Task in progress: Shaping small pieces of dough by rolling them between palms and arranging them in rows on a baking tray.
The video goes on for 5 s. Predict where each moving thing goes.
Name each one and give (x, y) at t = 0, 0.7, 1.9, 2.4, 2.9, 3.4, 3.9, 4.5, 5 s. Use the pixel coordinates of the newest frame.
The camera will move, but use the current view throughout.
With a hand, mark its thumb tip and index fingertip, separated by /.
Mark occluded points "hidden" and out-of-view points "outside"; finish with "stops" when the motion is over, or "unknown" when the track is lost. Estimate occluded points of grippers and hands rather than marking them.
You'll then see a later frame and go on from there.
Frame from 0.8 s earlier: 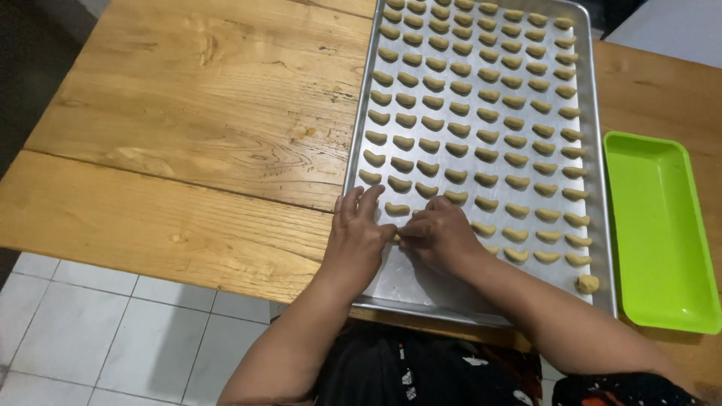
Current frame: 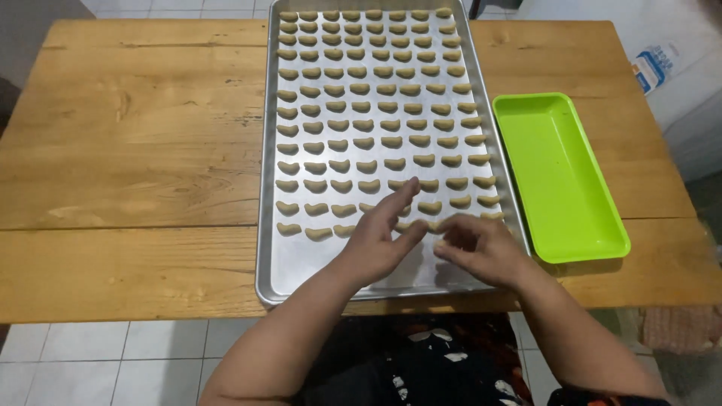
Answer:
small dough piece: (434, 226) hidden hidden hidden hidden hidden hidden (422, 244) hidden
left hand: (428, 228)/(415, 180) (337, 158)/(400, 158) (366, 183)/(420, 190) (386, 285)/(422, 176) (383, 195)/(437, 187) (383, 247)/(417, 185) (395, 236)/(439, 185) (387, 219)/(443, 183) (397, 199)/(462, 179)
right hand: (438, 256)/(437, 234) (375, 279)/(372, 189) (400, 225)/(438, 161) (393, 269)/(425, 171) (376, 321)/(398, 212) (405, 260)/(418, 180) (391, 233)/(448, 171) (396, 259)/(422, 178) (399, 246)/(451, 162)

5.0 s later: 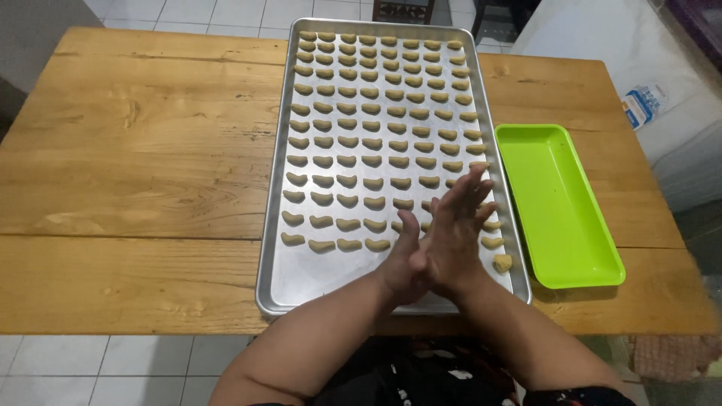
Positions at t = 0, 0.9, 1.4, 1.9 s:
left hand: (408, 211)/(471, 195) (396, 196)/(470, 197) (390, 214)/(456, 204) (394, 208)/(470, 184)
right hand: (406, 258)/(461, 179) (387, 319)/(428, 211) (384, 325)/(422, 218) (381, 329)/(418, 217)

